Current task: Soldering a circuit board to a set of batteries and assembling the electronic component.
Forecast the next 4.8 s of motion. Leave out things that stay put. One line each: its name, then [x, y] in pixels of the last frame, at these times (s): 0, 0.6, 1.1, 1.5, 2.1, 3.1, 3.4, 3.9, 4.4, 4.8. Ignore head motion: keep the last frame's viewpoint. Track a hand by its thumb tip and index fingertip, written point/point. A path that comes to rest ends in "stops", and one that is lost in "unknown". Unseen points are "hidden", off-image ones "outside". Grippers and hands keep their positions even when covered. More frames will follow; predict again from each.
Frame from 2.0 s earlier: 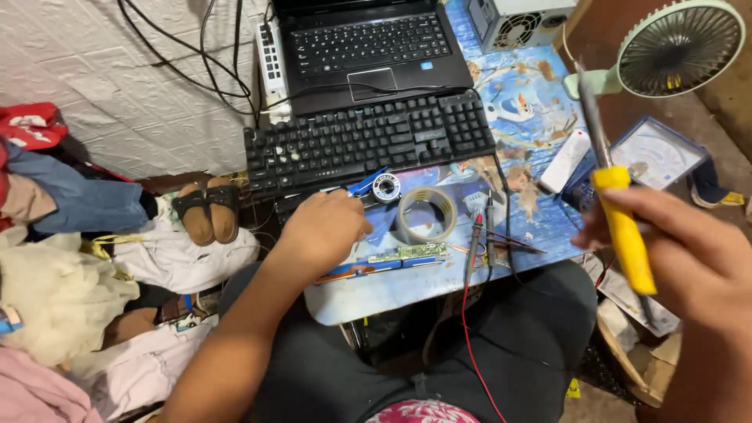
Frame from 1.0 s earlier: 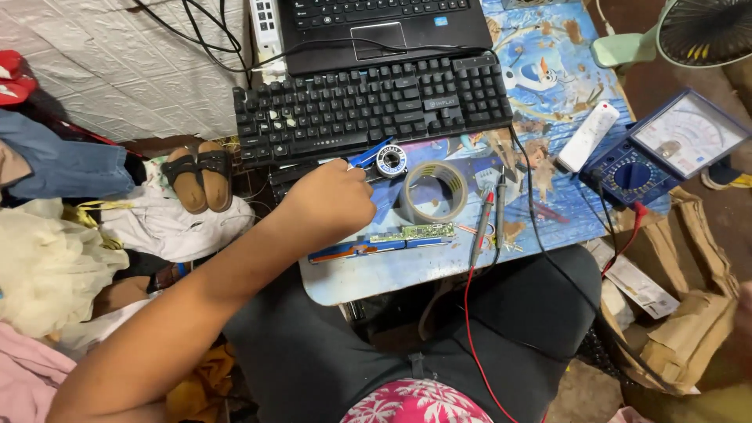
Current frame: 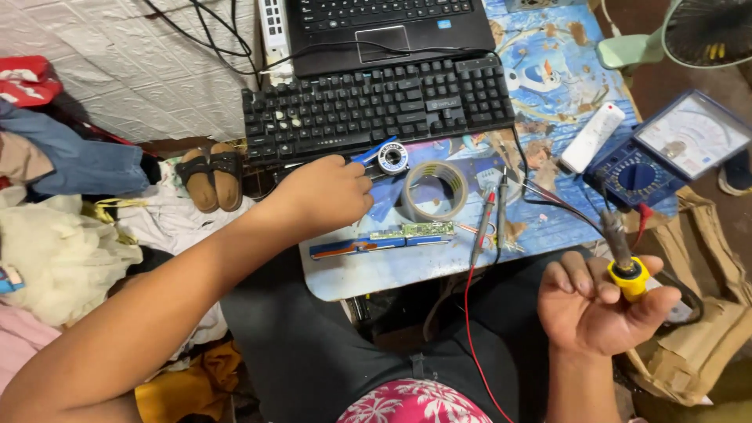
yellow soldering iron: [629, 274] [570, 270] [530, 294] [515, 306] [505, 306] [498, 301] stops
left hand: [344, 199]/[350, 208] [366, 203]/[357, 200] [381, 215]/[380, 211] [388, 226]/[383, 224] [403, 239]/[402, 241] stops
right hand: [673, 294]/[653, 262] [579, 296]/[591, 268] [544, 313]/[541, 290] [529, 324]/[524, 306] [517, 325]/[513, 307] [509, 319]/[505, 302] stops

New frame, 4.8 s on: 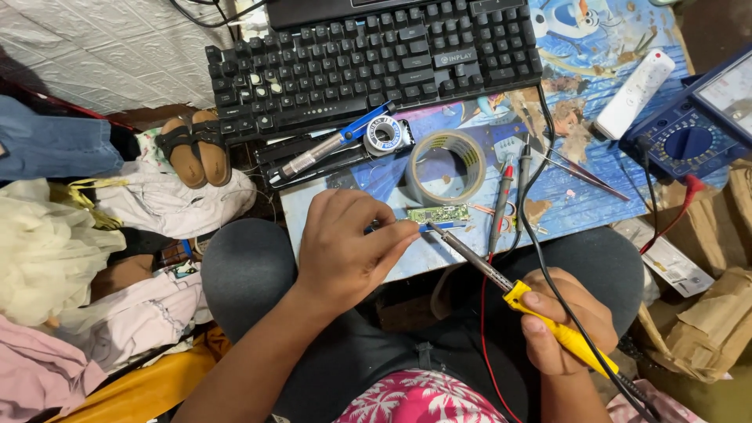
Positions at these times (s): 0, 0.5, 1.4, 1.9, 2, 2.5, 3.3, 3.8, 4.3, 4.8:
yellow soldering iron: [518, 296] [526, 298] [515, 296] [519, 297] [523, 297] [544, 297] [526, 297] [521, 293] stops
left hand: [409, 225]/[412, 233] [411, 226]/[409, 230] [410, 227]/[411, 232] [407, 226]/[407, 228] [403, 223]/[404, 221] [368, 227]/[392, 192] [416, 230]/[411, 207] stops
right hand: [534, 317]/[529, 297] [540, 321]/[536, 300] [528, 318]/[524, 299] [533, 320]/[528, 302] [537, 319]/[533, 301] [577, 326]/[560, 297] [548, 319]/[535, 297] [543, 316]/[531, 292] stops

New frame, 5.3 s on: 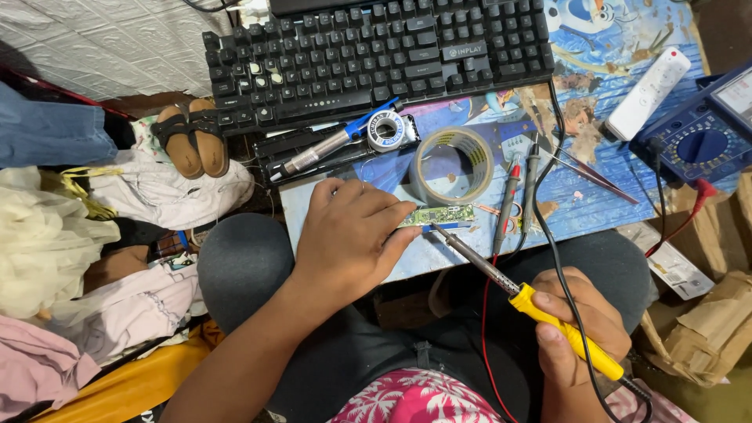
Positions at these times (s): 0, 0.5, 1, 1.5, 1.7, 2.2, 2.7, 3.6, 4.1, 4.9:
yellow soldering iron: [524, 298] [525, 299] [524, 298] [524, 298] [526, 300] [522, 301] [522, 299] [521, 301] [520, 299] [550, 298]
right hand: [543, 321]/[534, 297] [546, 320]/[535, 297] [543, 321]/[534, 297] [543, 321]/[535, 296] [544, 323]/[537, 298] [542, 323]/[532, 299] [542, 322]/[532, 298] [541, 325]/[531, 301] [540, 322]/[529, 299] [579, 325]/[570, 296]

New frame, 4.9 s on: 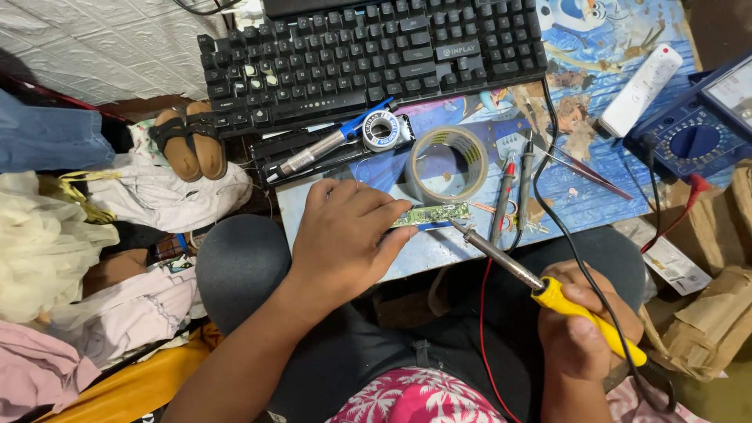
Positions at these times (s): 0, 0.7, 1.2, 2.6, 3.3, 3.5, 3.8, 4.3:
yellow soldering iron: [548, 294] [528, 290] [525, 290] [525, 291] [523, 290] [526, 291] [561, 283] [574, 285]
left hand: [412, 229]/[408, 209] [411, 228]/[409, 209] [410, 227]/[410, 209] [410, 227]/[408, 211] [410, 227]/[408, 210] [410, 227]/[409, 210] [411, 228]/[409, 208] [401, 215]/[405, 201]
right hand: [576, 320]/[567, 291] [554, 313]/[543, 286] [551, 312]/[538, 286] [551, 314]/[538, 288] [546, 311]/[535, 285] [553, 315]/[543, 286] [600, 312]/[580, 278] [623, 307]/[645, 251]

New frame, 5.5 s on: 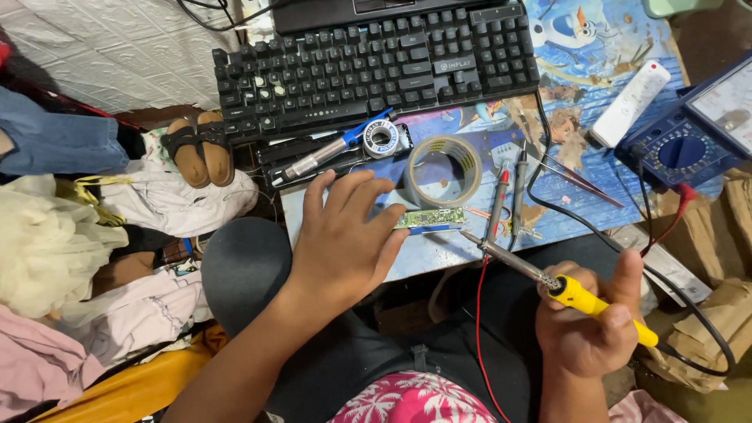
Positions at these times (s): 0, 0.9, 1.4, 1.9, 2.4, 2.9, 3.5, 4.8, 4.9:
yellow soldering iron: [566, 293] [573, 290] [624, 322] outside [627, 128] [624, 1] outside [566, 14] [566, 14]
white remote control: [630, 105] [630, 105] [630, 105] [630, 105] [630, 105] [630, 105] [664, 95] [628, 121] [628, 121]
left hand: [404, 231]/[399, 214] [394, 235]/[383, 210] [405, 262]/[405, 259] [398, 258]/[396, 253] [374, 257]/[379, 249] [367, 243]/[374, 240] [364, 242]/[368, 236] [373, 259]/[361, 226] [372, 265]/[361, 227]
right hand: [616, 312]/[631, 256] [620, 311]/[618, 257] [665, 335]/[630, 297] [729, 275]/[690, 223] [635, 283]/[604, 121] [610, 39]/[612, 30] [584, 29]/[583, 13] [467, 221]/[479, 206] [451, 257]/[465, 219]

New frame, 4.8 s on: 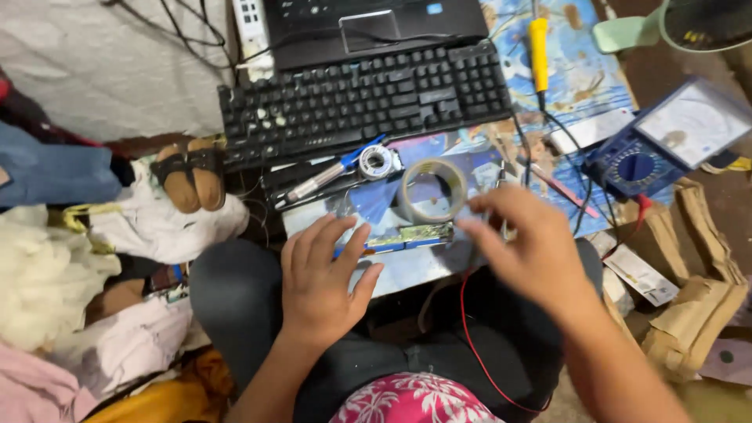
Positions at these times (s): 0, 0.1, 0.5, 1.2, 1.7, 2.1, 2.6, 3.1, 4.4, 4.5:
blue battery pack with circuit board: [383, 241] [383, 241] [393, 244] [388, 251] [389, 250] [387, 246] [389, 257] stops
left hand: [379, 263]/[368, 232] [377, 269]/[368, 233] [366, 256]/[368, 218] [364, 265]/[377, 237] [359, 260]/[376, 247] [353, 251]/[375, 242] [356, 265]/[373, 256] [356, 279]/[375, 257] [375, 292]/[389, 266] [386, 290]/[395, 267]
right hand: [461, 225]/[471, 212] [449, 259]/[460, 225] [447, 253]/[465, 225] [451, 258]/[445, 237] [452, 253]/[446, 237] [449, 260]/[456, 236] [447, 258]/[454, 243] [433, 272]/[428, 259] [448, 275]/[453, 265] [453, 272]/[460, 264]

